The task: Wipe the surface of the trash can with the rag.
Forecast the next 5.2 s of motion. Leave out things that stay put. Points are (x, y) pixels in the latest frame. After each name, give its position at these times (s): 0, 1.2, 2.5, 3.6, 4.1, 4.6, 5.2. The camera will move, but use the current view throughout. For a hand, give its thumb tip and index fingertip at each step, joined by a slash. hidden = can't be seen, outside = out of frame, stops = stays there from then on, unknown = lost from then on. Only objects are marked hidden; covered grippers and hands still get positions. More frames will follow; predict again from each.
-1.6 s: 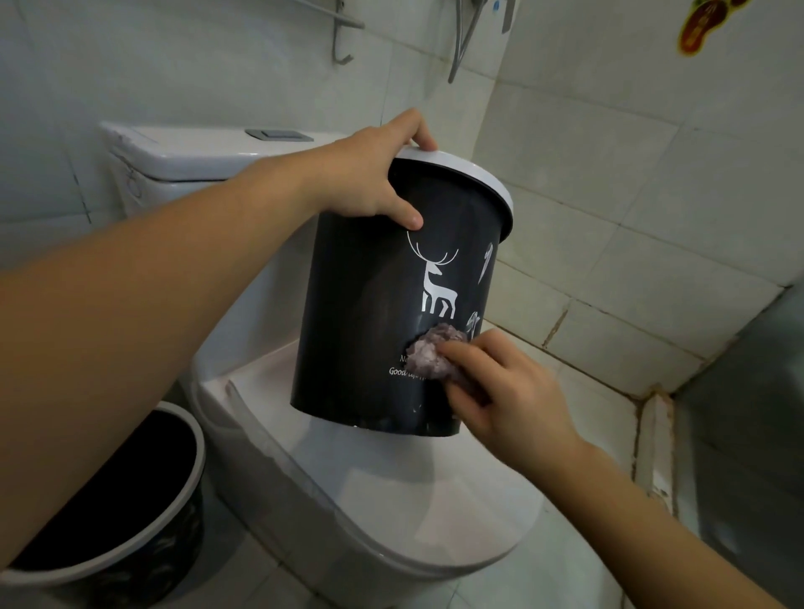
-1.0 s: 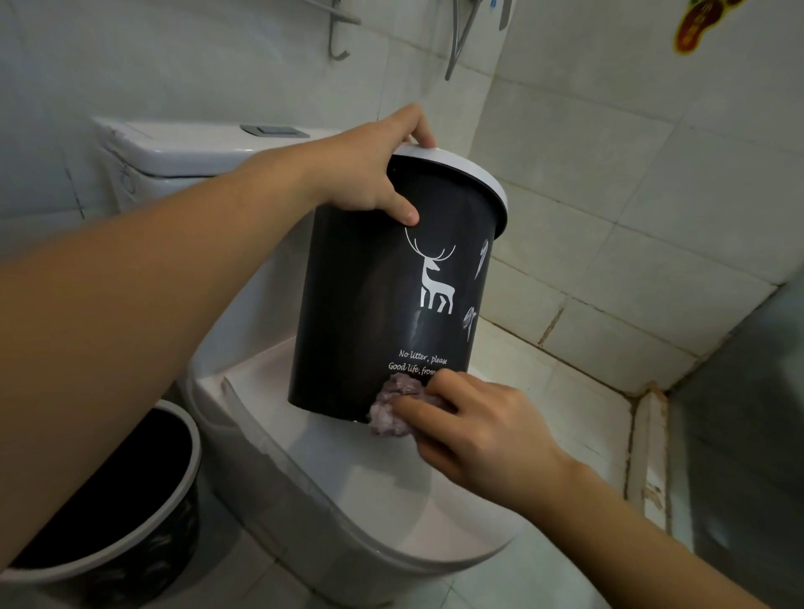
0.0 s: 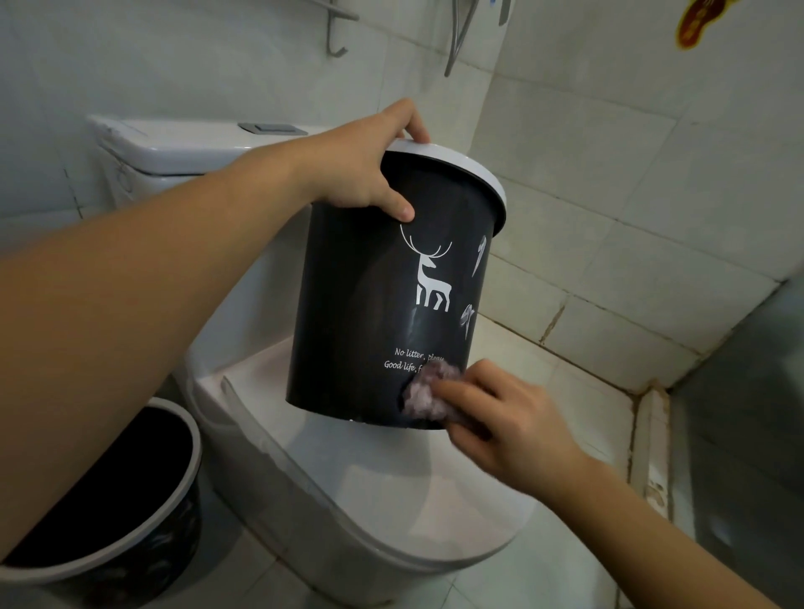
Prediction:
black trash can with white deer print: (391, 288) (388, 295) (385, 305) (379, 318) (382, 315) (394, 316) (396, 320)
purple rag: (430, 390) (415, 399) (424, 347) (476, 222) (473, 217) stops
left hand: (411, 217)/(420, 145) (410, 206)/(425, 144) (421, 234)/(456, 152) (427, 236)/(461, 159) (423, 237)/(458, 157) (432, 242)/(481, 155) (421, 240)/(467, 158)
right hand: (448, 406)/(437, 381) (436, 415)/(422, 388) (445, 358)/(426, 334) (486, 236)/(481, 207) (482, 232)/(481, 205) (474, 225)/(482, 199) (478, 225)/(483, 199)

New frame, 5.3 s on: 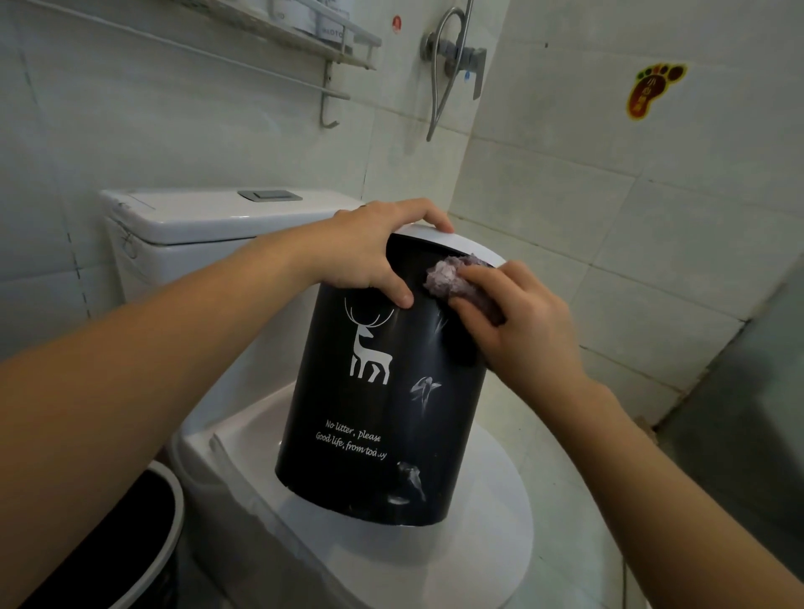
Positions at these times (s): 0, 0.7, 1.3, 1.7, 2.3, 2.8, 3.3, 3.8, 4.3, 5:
black trash can with white deer print: (387, 377) (383, 370) (387, 370) (388, 364) (390, 370) (389, 369) (387, 366) (386, 364) (388, 360) (389, 357)
purple rag: (455, 280) (428, 346) (424, 378) (439, 349) (469, 316) (433, 349) (421, 389) (426, 400) (432, 402) (434, 392)
right hand: (457, 297)/(461, 273) (445, 365)/(435, 335) (442, 397)/(430, 370) (453, 363)/(447, 334) (464, 335)/(478, 306) (439, 374)/(440, 339) (443, 409)/(427, 379) (445, 415)/(431, 388) (449, 420)/(438, 388) (449, 411)/(444, 381)

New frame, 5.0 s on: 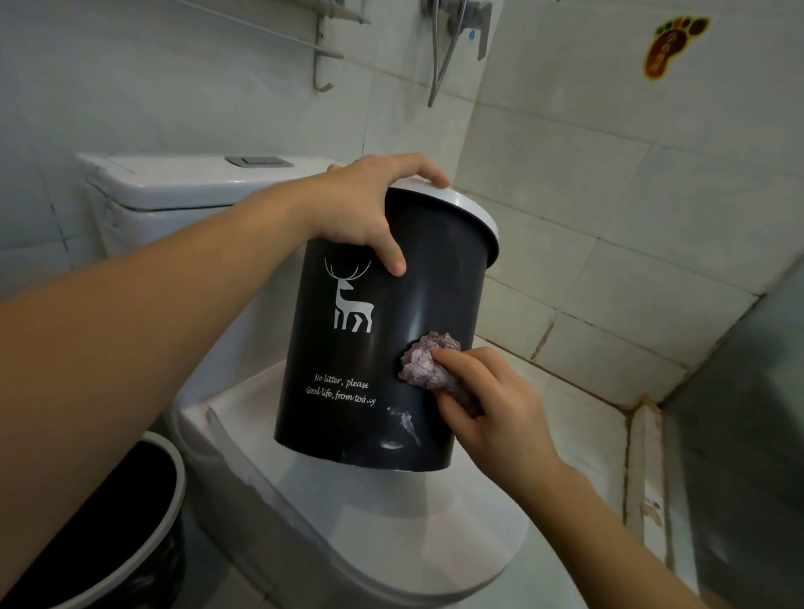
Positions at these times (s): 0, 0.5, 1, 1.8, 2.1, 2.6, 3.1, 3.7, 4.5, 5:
purple rag: (428, 362) (420, 364) (410, 353) (395, 414) (407, 395) (406, 378) (384, 388) (387, 436) (409, 395) (445, 290)
left hand: (405, 279)/(451, 188) (420, 269)/(444, 178) (415, 266)/(433, 183) (411, 265)/(425, 181) (409, 264)/(423, 180) (413, 266)/(427, 181) (415, 266)/(429, 183) (407, 267)/(423, 181) (412, 271)/(431, 185) (408, 275)/(431, 185)
right hand: (443, 381)/(438, 351) (434, 384)/(427, 352) (431, 372)/(414, 340) (417, 426)/(404, 400) (424, 416)/(414, 382) (426, 400)/(411, 369) (409, 406)/(394, 381) (414, 446)/(396, 429) (431, 412)/(417, 385) (452, 312)/(451, 280)

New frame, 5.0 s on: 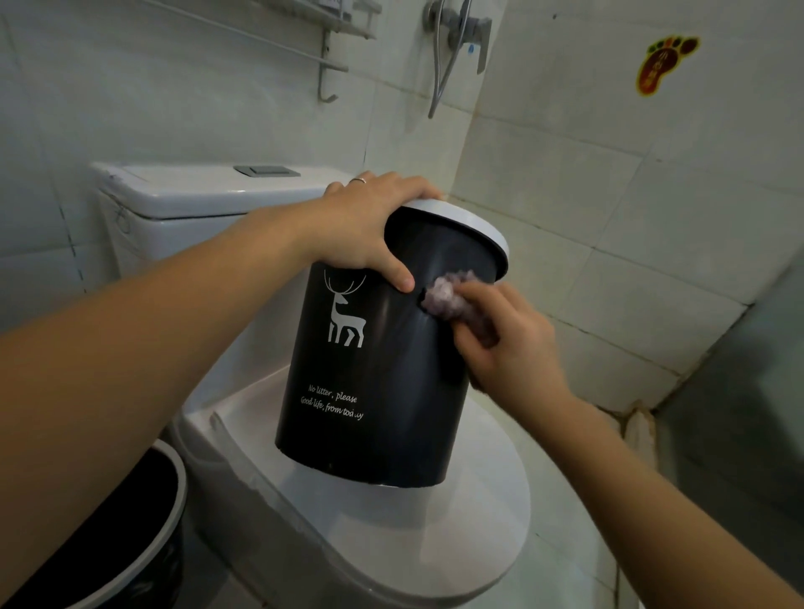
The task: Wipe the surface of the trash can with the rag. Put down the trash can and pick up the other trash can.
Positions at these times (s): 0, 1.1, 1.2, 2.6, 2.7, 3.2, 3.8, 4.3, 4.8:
black trash can with white deer print: (384, 342) (370, 367) (364, 385) outside outside outside outside outside outside
black trash can covered in white marks: (116, 537) (116, 537) (116, 537) (116, 537) (116, 537) (116, 537) (116, 537) (71, 548) (79, 537)
purple rag: (451, 299) (475, 301) (474, 315) (216, 603) outside outside outside outside (205, 571)
left hand: (415, 284)/(437, 198) (400, 246)/(411, 225) (379, 261)/(393, 244) outside outside outside outside outside/(63, 594) outside/(98, 607)
right hand: (458, 321)/(456, 289) (473, 320)/(479, 288) (471, 333)/(478, 302) outside/(232, 565) outside/(233, 577) outside outside outside (204, 581)/(210, 555)

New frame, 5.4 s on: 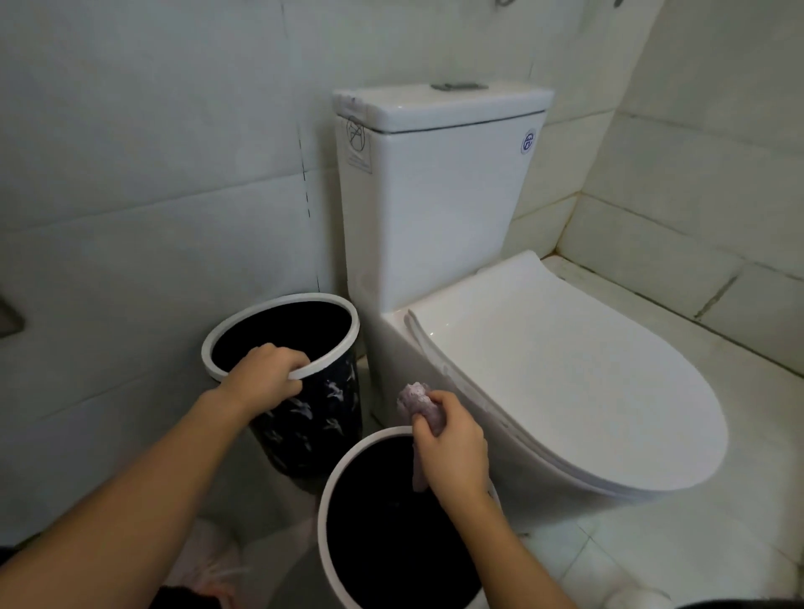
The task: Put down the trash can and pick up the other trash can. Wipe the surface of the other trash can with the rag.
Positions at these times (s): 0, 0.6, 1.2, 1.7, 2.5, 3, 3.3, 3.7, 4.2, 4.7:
black trash can covered in white marks: (294, 383) (334, 324) (629, 227) (642, 235) (634, 242) stops
purple rag: (421, 408) (515, 321) (720, 217) (694, 237) (762, 147) (718, 178) (729, 172) (721, 176) (714, 150) (672, 147)
left hand: (291, 384)/(301, 383) (317, 278)/(348, 280) (593, 169)/(631, 167) (624, 196)/(657, 202) (741, 166)/(778, 110) (729, 117)/(757, 93) (726, 117)/(709, 100) (692, 152)/(712, 112) (689, 114)/(726, 95) (673, 86)/(701, 60)
right hand: (420, 416)/(421, 394) (520, 327)/(523, 291) (716, 234)/(734, 198) (688, 247)/(707, 219) (728, 164)/(787, 114) (766, 120)/(782, 123) (800, 98)/(803, 112) (798, 107)/(787, 96) outside (767, 110)/(751, 112)

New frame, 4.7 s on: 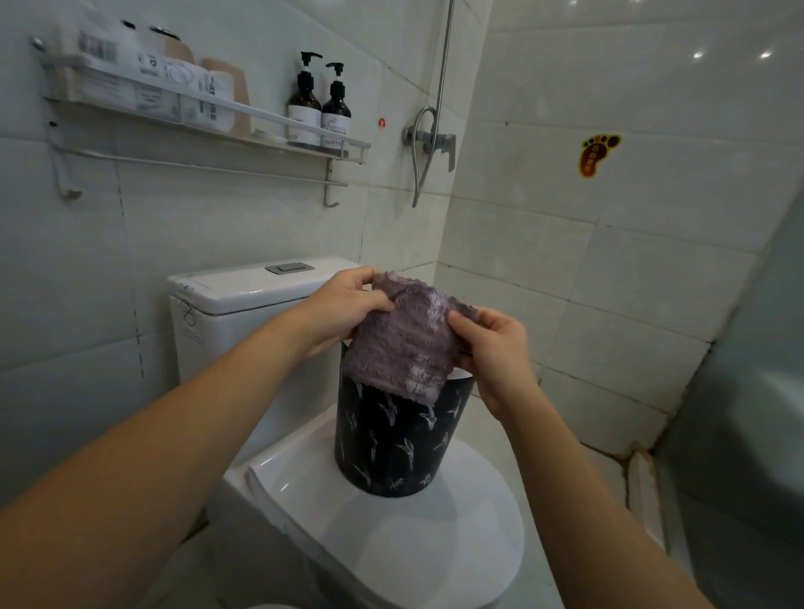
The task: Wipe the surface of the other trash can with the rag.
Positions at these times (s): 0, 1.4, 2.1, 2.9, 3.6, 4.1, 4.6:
black trash can covered in white marks: (396, 403) (396, 403) (396, 403) (396, 403) (396, 403) (411, 389) (404, 395)
purple rag: (404, 339) (414, 352) (431, 338) (422, 331) (448, 344) (459, 356) (468, 346)
left hand: (396, 305)/(405, 293) (432, 305)/(415, 304) (421, 306)/(424, 293) (409, 307)/(393, 296) (394, 343)/(407, 325) (410, 373)/(416, 364) (413, 320)/(429, 308)
right hand: (447, 319)/(443, 318) (445, 316)/(436, 307) (445, 329)/(451, 304) (429, 344)/(435, 334) (447, 352)/(450, 323) (451, 363)/(463, 329) (466, 354)/(472, 324)

